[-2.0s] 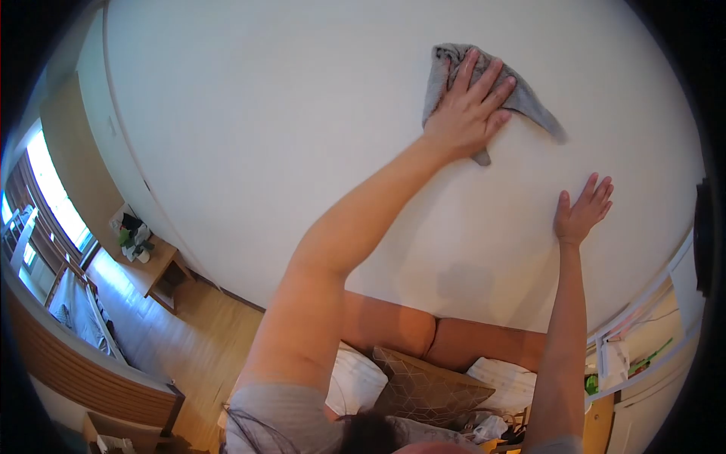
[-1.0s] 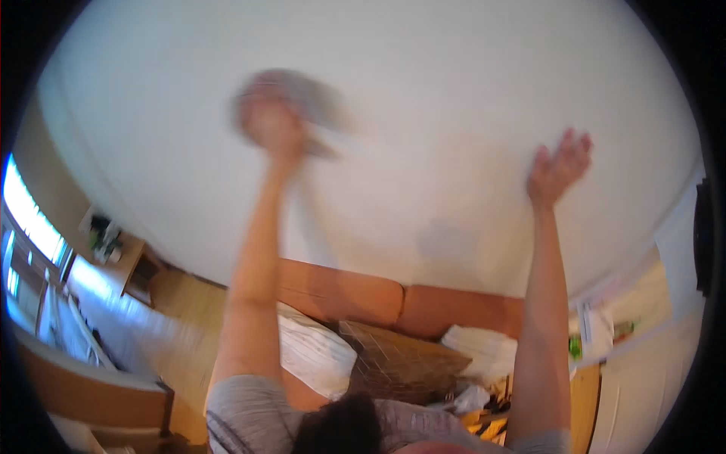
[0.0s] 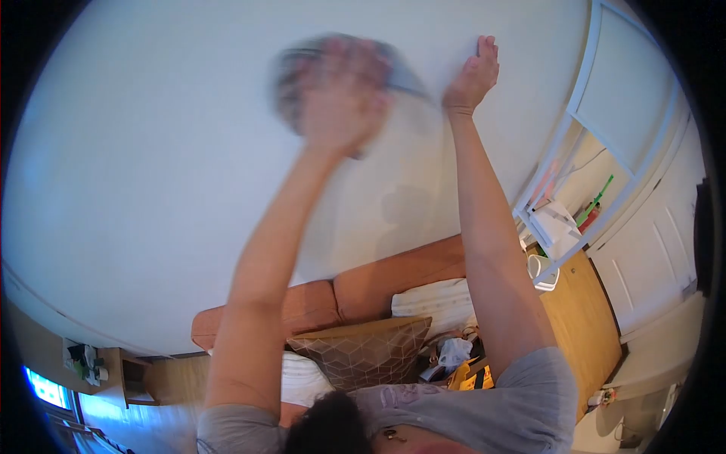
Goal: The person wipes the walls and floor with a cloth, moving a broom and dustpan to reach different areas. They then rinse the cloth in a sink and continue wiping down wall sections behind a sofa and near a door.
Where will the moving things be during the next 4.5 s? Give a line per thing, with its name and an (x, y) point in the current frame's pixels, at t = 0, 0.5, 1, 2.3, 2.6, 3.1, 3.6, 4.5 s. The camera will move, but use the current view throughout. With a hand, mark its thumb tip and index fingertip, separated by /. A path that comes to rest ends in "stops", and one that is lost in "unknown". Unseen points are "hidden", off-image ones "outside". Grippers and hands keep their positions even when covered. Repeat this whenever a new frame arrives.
gray cloth: (338, 82) (150, 207) (310, 264) (252, 294) (303, 270) (160, 290) (171, 314) (167, 262)
left hand: (380, 96)/(375, 59) (163, 209)/(143, 199) (327, 273)/(323, 256) (235, 292)/(242, 287) (280, 272)/(281, 264) (158, 281)/(158, 279) (160, 309)/(167, 302) (187, 259)/(174, 245)
right hand: (472, 57)/(483, 35) (466, 57)/(476, 41) (462, 56)/(475, 45) (475, 56)/(480, 52) (473, 50)/(481, 45) (478, 55)/(487, 45) (480, 53)/(490, 43) (483, 53)/(494, 41)

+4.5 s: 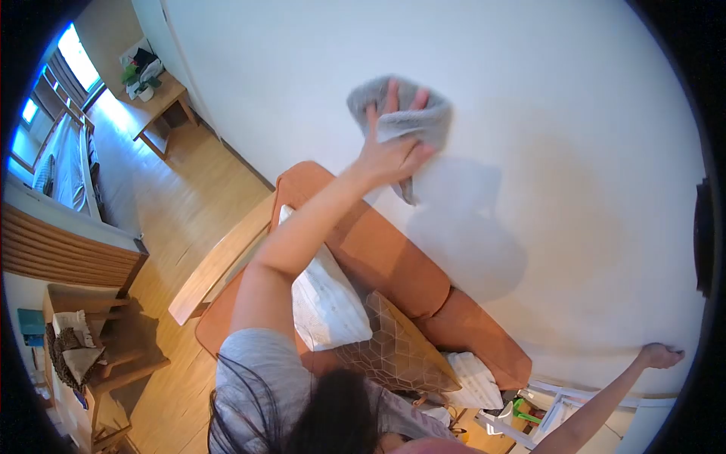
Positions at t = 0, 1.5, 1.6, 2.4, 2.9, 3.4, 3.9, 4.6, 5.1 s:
gray cloth: (400, 116) (580, 436) (577, 430) (636, 347) outside (110, 398) (64, 305) hidden hidden
left hand: (431, 150)/(432, 114) (616, 442)/(631, 402) outside/(635, 419) outside/(221, 444) (212, 448)/(207, 427) (112, 408)/(107, 388) (55, 293)/(58, 286) (75, 163)/(79, 161) (129, 27)/(137, 23)

